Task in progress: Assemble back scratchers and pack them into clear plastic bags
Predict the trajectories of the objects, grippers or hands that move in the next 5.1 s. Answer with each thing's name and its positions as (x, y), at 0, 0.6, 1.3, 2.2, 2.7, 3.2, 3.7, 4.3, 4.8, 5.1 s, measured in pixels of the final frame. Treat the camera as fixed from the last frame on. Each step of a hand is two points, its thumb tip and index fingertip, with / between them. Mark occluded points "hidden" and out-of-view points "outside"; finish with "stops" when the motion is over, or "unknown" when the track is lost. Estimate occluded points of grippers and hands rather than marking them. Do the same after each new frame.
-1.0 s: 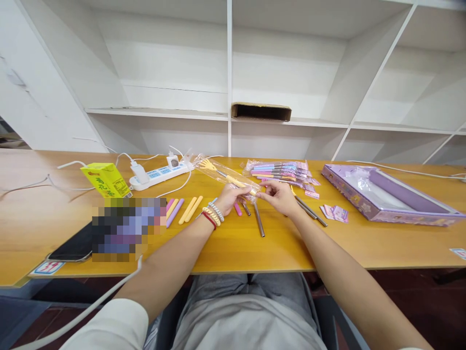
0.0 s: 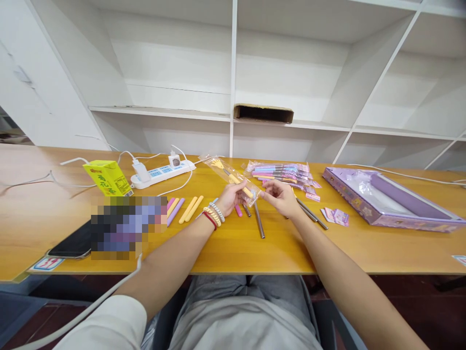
yellow back scratcher with yellow handle: (233, 178) (233, 177) (238, 181) (237, 174) (234, 172) (236, 172) (238, 174) (244, 176) (252, 175) (254, 177)
clear plastic bag: (231, 178) (232, 177) (235, 179) (235, 173) (234, 174) (233, 171) (232, 168) (240, 172) (250, 169) (252, 172)
left hand: (248, 181)/(249, 192) (250, 182)/(249, 192) (257, 190)/(252, 203) (257, 194)/(251, 200) (255, 194)/(249, 201) (258, 191)/(253, 204) (261, 200)/(257, 200) (259, 209)/(257, 205) (261, 205)/(256, 192) (260, 206)/(257, 192)
right hand: (260, 195)/(262, 191) (257, 199)/(261, 205) (255, 205)/(256, 192) (253, 206)/(257, 194) (256, 203)/(258, 201) (257, 200)/(261, 201) (258, 196)/(264, 199) (256, 204)/(258, 199) (263, 202)/(263, 201) (263, 202)/(262, 204)

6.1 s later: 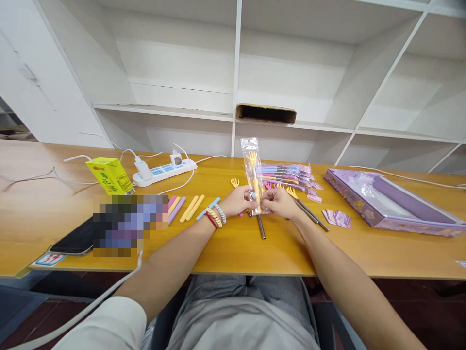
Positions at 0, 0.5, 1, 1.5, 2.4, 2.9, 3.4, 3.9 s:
yellow back scratcher with yellow handle: (255, 180) (254, 178) (251, 175) (251, 176) (260, 170) (259, 172) (260, 177) (270, 187)
clear plastic bag: (253, 175) (253, 174) (247, 168) (249, 171) (259, 164) (259, 166) (260, 176) (272, 185)
left hand: (261, 207)/(257, 197) (262, 206)/(258, 197) (261, 202)/(259, 192) (258, 204)/(257, 192) (262, 207)/(261, 187) (260, 200)/(258, 185) (253, 199)/(254, 188) (255, 202)/(256, 196)
right hand: (264, 204)/(263, 206) (265, 203)/(262, 205) (257, 206)/(254, 196) (255, 207)/(254, 201) (256, 201)/(264, 208) (263, 199)/(269, 207) (309, 193)/(314, 194) (309, 199)/(316, 198)

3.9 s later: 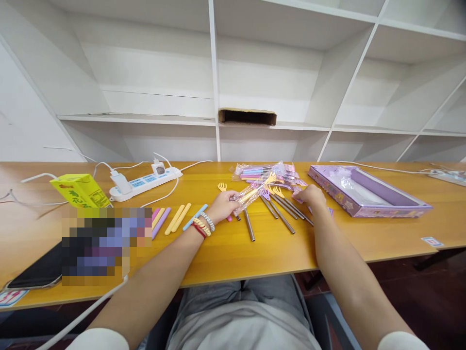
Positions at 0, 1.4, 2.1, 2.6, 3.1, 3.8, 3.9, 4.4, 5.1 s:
left hand: (242, 206)/(244, 200) (243, 207)/(245, 201) (240, 204)/(241, 197) (233, 196)/(231, 185) stops
right hand: (295, 197)/(302, 195) (289, 178)/(290, 181) (292, 176)/(299, 173) (292, 175)/(293, 175) (290, 177)/(294, 174) (288, 177)/(296, 176) (287, 178)/(296, 175) (292, 173)/(288, 173) (288, 178)/(289, 177)

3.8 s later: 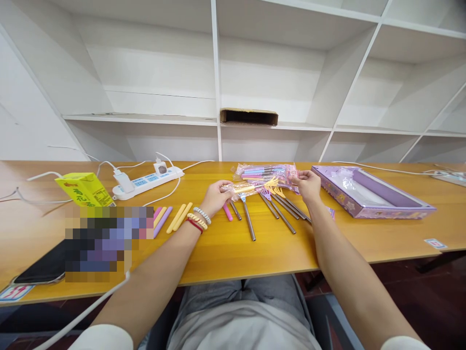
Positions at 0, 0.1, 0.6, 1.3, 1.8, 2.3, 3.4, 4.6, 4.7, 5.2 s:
right hand: (289, 178)/(297, 176) (288, 178)/(297, 176) (293, 173)/(289, 173) (289, 178)/(291, 177) (288, 183)/(291, 178) (286, 180)/(286, 178) (291, 171)/(287, 176) (288, 180)/(289, 182) stops

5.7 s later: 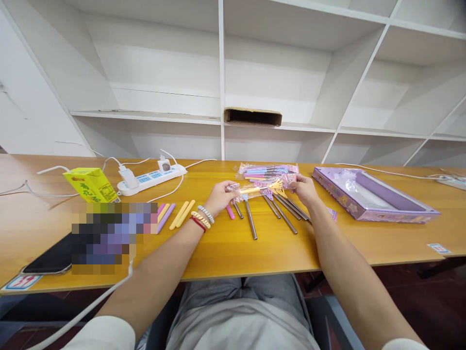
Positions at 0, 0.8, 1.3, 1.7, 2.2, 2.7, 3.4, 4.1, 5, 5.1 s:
yellow back scratcher with yellow handle: (261, 189) (263, 191) (247, 167) (240, 168) (229, 167) (228, 169) (226, 177) (250, 184) (266, 182) (267, 176)
clear plastic bag: (265, 187) (266, 190) (247, 165) (239, 165) (225, 162) (223, 164) (221, 174) (251, 180) (270, 181) (270, 175)
pink label card: (290, 181) (292, 180) (254, 134) (240, 137) (212, 134) (204, 143) (204, 159) (258, 159) (296, 165) (296, 165)
left hand: (241, 194)/(239, 188) (246, 202)/(244, 196) (246, 191)/(240, 189) (246, 192)/(242, 187) (246, 191)/(240, 190) (246, 189)/(243, 190) (244, 191)/(241, 196) (246, 198)/(247, 202) (247, 189)/(249, 192) (247, 182)/(249, 187)
right hand: (289, 185)/(288, 183) (290, 180)/(289, 178) (273, 181)/(276, 175) (246, 203)/(241, 194) (244, 202)/(240, 191) (243, 198)/(242, 192) (242, 202)/(239, 197) (247, 200)/(252, 190) (305, 163)/(298, 163) (301, 161)/(298, 162)

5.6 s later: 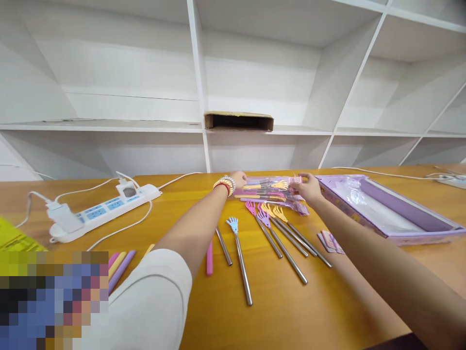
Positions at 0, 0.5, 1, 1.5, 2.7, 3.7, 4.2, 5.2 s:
yellow back scratcher with bare metal shaft: (301, 235) (301, 235) (301, 235) (301, 235) (302, 230) (272, 227) (270, 230) (278, 215)
left hand: (244, 186)/(247, 186) (247, 184)/(245, 181) (242, 189)/(244, 185) (220, 228)/(220, 225) (201, 226)/(204, 220) (209, 225)/(205, 228) unknown
right hand: (288, 184)/(297, 175) (289, 190)/(287, 187) (287, 194)/(283, 193) (291, 219)/(291, 220) (289, 217)/(296, 221) (271, 209)/(276, 214) (266, 211)/(273, 215) (280, 209)/(281, 208)

